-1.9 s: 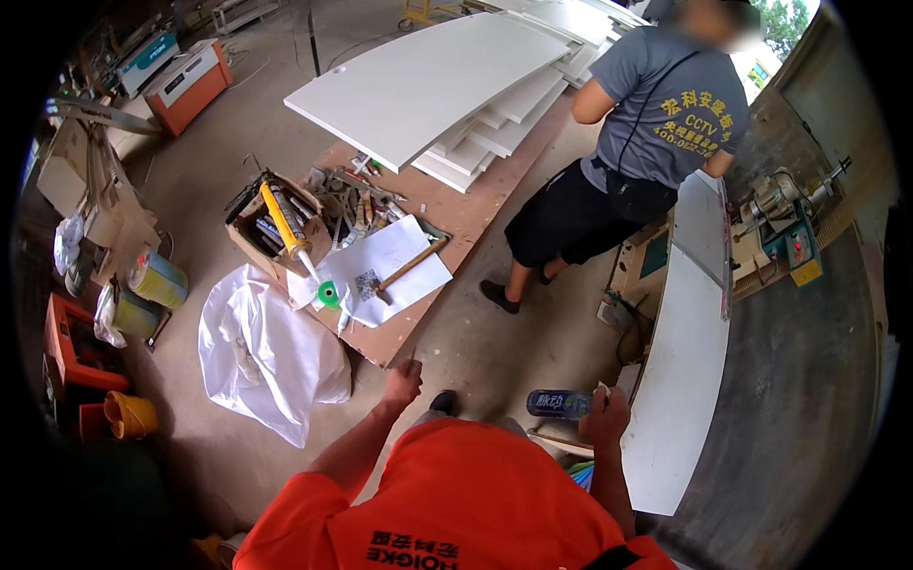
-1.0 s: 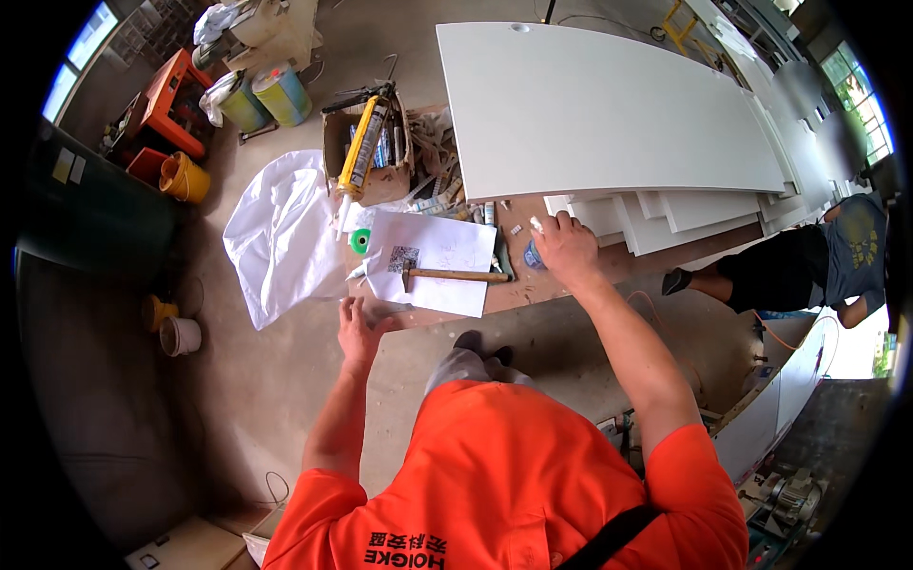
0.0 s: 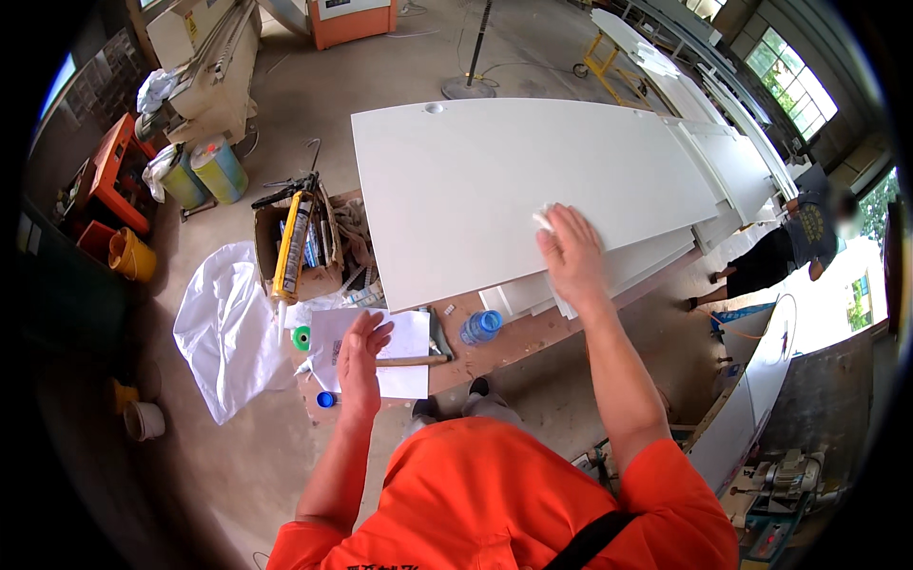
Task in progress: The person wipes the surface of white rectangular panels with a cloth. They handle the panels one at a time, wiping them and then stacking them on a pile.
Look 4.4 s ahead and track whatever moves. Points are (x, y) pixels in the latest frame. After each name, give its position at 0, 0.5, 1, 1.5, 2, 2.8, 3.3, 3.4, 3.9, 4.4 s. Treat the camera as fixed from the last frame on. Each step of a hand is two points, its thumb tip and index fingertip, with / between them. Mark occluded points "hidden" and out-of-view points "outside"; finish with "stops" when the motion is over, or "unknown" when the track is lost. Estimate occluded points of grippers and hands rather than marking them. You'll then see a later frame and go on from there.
white wiping cloth: (546, 221) (548, 200) (350, 214) (330, 207) (498, 106) (666, 155) (601, 200) (666, 185) (677, 204) (692, 195)
left hand: (352, 333)/(371, 313) (305, 330)/(380, 285) (396, 300)/(403, 289) (399, 313)/(401, 304) (355, 329)/(358, 342) (385, 250)/(374, 254) (387, 235)/(378, 237) (383, 235)/(374, 237) (379, 227)/(374, 229) (325, 294)/(322, 291)
right hand: (538, 235)/(552, 213) (536, 246)/(546, 199) (372, 258)/(351, 209) (334, 239)/(323, 191) (492, 120)/(501, 98) (662, 161)/(673, 154) (613, 228)/(609, 193) (666, 195)/(676, 183) (658, 213)/(678, 202) (677, 200)/(688, 194)

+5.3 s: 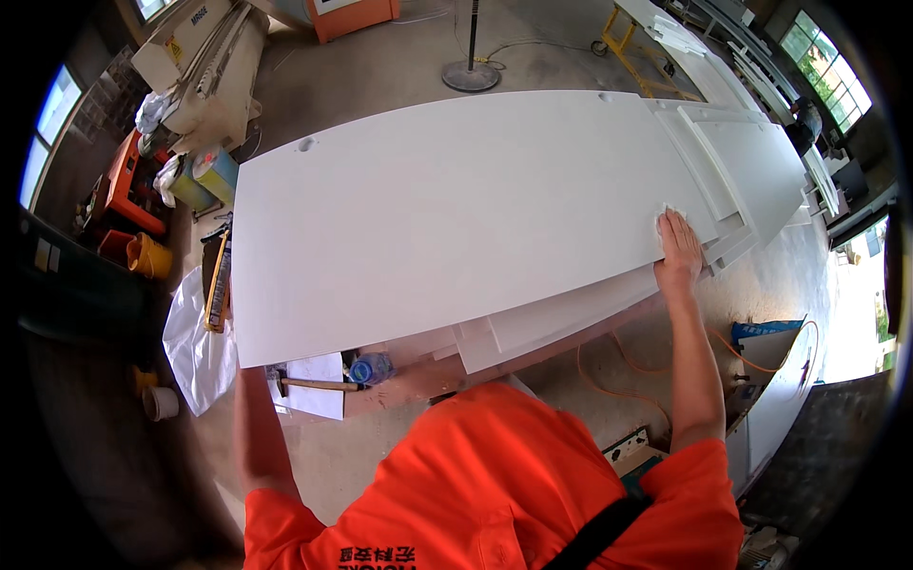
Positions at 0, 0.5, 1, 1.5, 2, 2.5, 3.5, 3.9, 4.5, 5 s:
white wiping cloth: (665, 219) (702, 307) (641, 175) (574, 85) (299, 179) (280, 392) hidden hidden (361, 460) (391, 525)
long white panel: (464, 221) (477, 289) (472, 121) (450, 244) (436, 243) (439, 237) (445, 228) (374, 394) outside outside
left hand: (253, 286)/(258, 273) (232, 319)/(210, 302) (143, 216)/(153, 205) (225, 276)/(235, 287) (233, 417)/(281, 396) (220, 424)/(268, 391) (377, 368)/(372, 342) (410, 529)/(389, 506) outside outside
right hand: (669, 252)/(664, 215) (703, 331)/(701, 309) (798, 73)/(792, 96) (566, 66)/(583, 86) (287, 192)/(302, 170) (297, 473)/(260, 419) (676, 153)/(679, 164) unknown

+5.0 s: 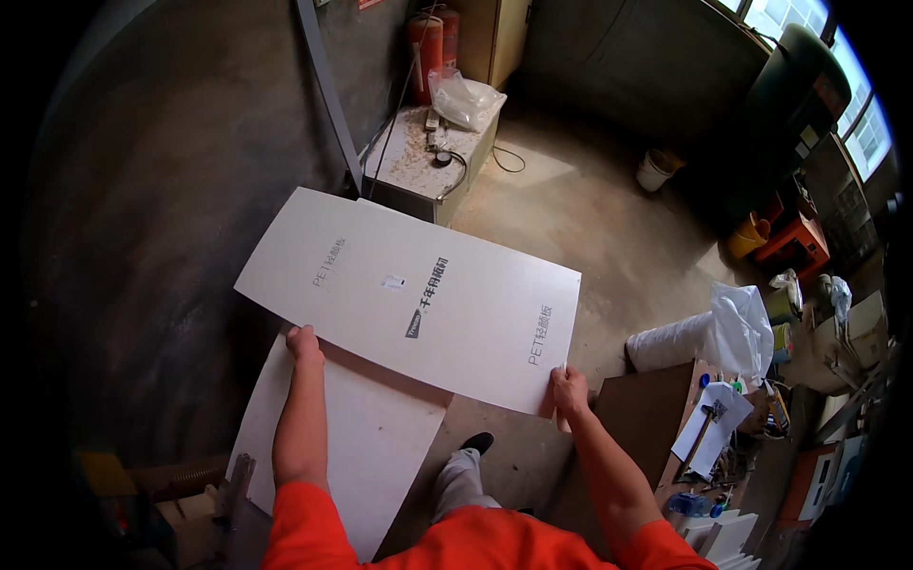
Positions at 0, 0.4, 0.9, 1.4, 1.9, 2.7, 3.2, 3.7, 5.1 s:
white wiping cloth: (559, 406) (588, 446) hidden outside (737, 561) outside hidden hidden hidden
long white panel: (421, 296) (569, 316) stops
left hand: (312, 320)/(306, 316) (533, 425)/(537, 416) (659, 542)/(661, 541) outside/(721, 569) outside outside outside outside outside/(742, 564)
right hand: (559, 370)/(560, 372) (607, 431)/(598, 432) unknown

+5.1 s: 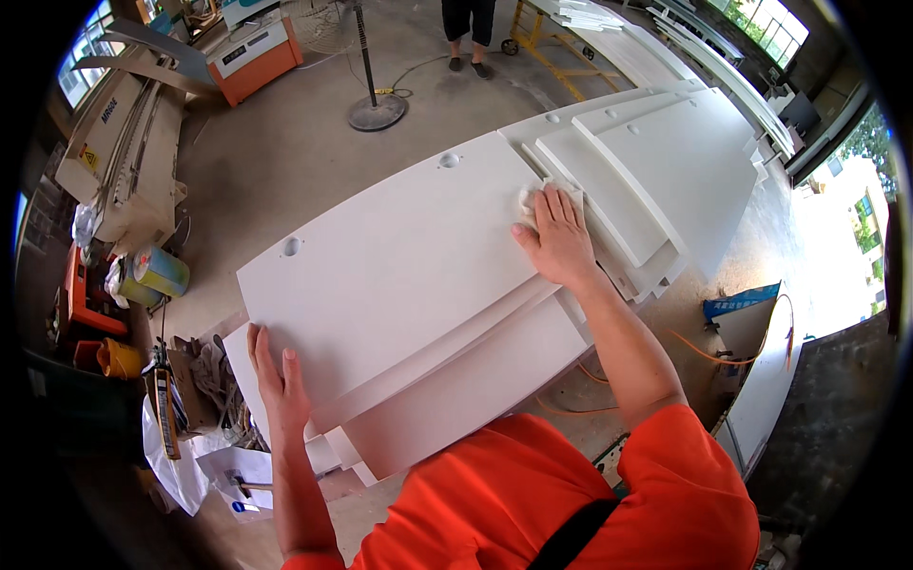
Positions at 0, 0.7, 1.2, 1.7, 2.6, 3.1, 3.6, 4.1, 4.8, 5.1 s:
white wiping cloth: (534, 201) (647, 282) (553, 143) (343, 209) (525, 240) (525, 162) (597, 264) (653, 474) (605, 546) (591, 562)
short white panel: (407, 271) (448, 375) (392, 253) (411, 290) (411, 290) (411, 290) (446, 319) (637, 444) (696, 532) (693, 520)
left hand: (288, 352)/(262, 327) (251, 454)/(249, 416) (221, 322)/(247, 334) (353, 436)/(285, 392) (348, 436)/(315, 403) (333, 430)/(302, 403) (282, 418)/(268, 397) (391, 384)/(397, 346) (674, 456)/(675, 450) (683, 469)/(684, 461)
right hand: (506, 236)/(530, 196) (651, 283)/(640, 284) (531, 78)/(541, 104) (334, 273)/(335, 225) (490, 308)/(511, 252) (510, 188)/(531, 160) (576, 276)/(585, 277) (650, 465)/(650, 456) (604, 565)/(592, 569) (608, 558)/(595, 566)

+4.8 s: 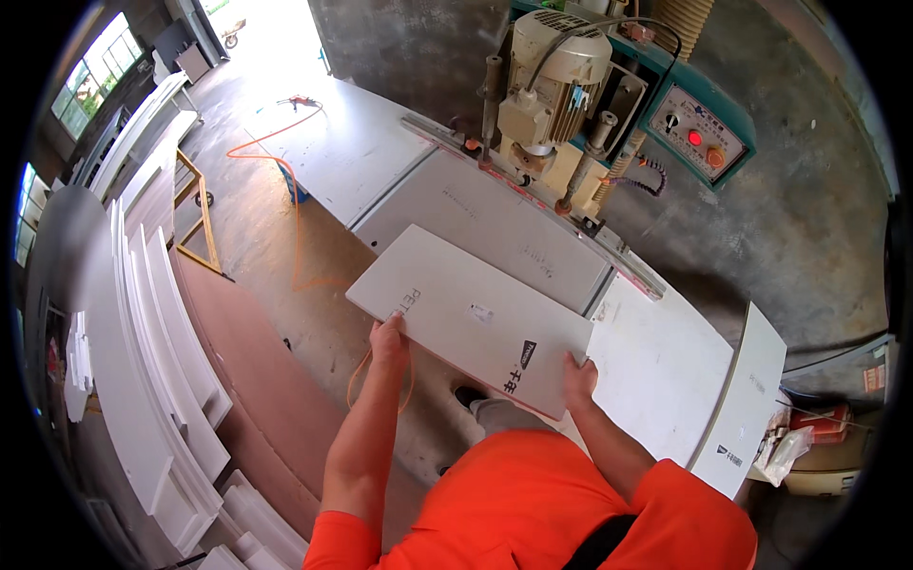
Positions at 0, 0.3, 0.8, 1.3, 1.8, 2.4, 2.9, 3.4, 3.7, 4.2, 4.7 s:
white wiping cloth: (523, 389) (564, 361) (343, 423) outside outside outside outside outside outside (203, 555) outside
short white panel: (474, 316) (476, 277) outside hidden hidden hidden hidden hidden hidden hidden hidden
left hand: (397, 312)/(393, 305) (410, 299)/(405, 287) unknown
right hand: (566, 352)/(576, 357) (558, 341)/(574, 345) (345, 416)/(332, 415) outside outside outside outside outside outside (232, 568)/(203, 545) outside

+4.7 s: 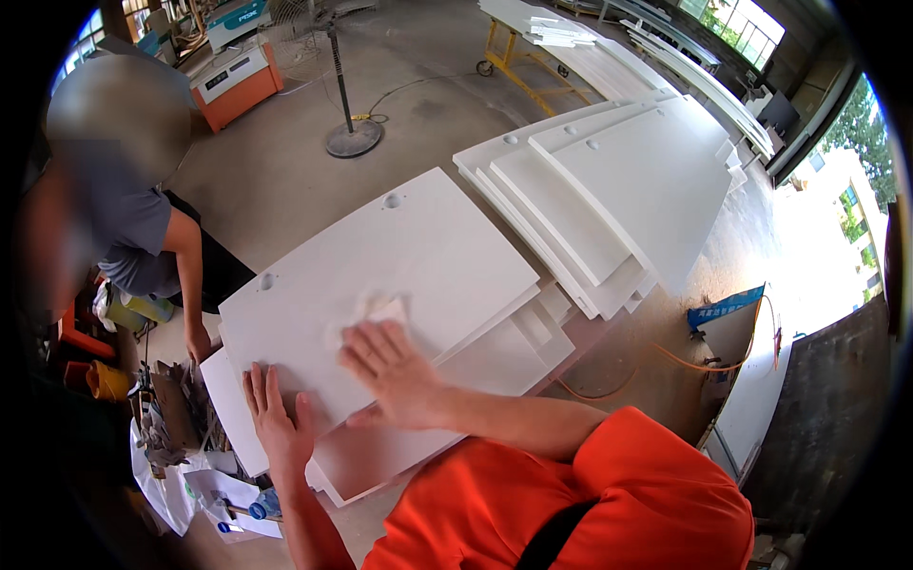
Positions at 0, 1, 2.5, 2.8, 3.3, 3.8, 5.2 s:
white wiping cloth: (374, 316) (495, 268) (424, 178) (347, 218) (251, 378) (511, 241) (589, 432)
short white panel: (378, 302) (378, 302) (346, 307) (326, 343) (323, 343) (345, 321) (470, 418)
left hand: (300, 396)/(270, 370) (291, 411)/(268, 384) (212, 348)/(210, 348) (354, 447)/(307, 425) (340, 462)/(287, 452) (317, 422)/(278, 397) (245, 396)/(216, 373)
right hand: (361, 399)/(362, 331) (462, 332)/(478, 281) (407, 155)/(415, 152) (343, 247)/(341, 225) (266, 441)/(247, 408) (473, 291)/(502, 244) (579, 434)/(574, 434)

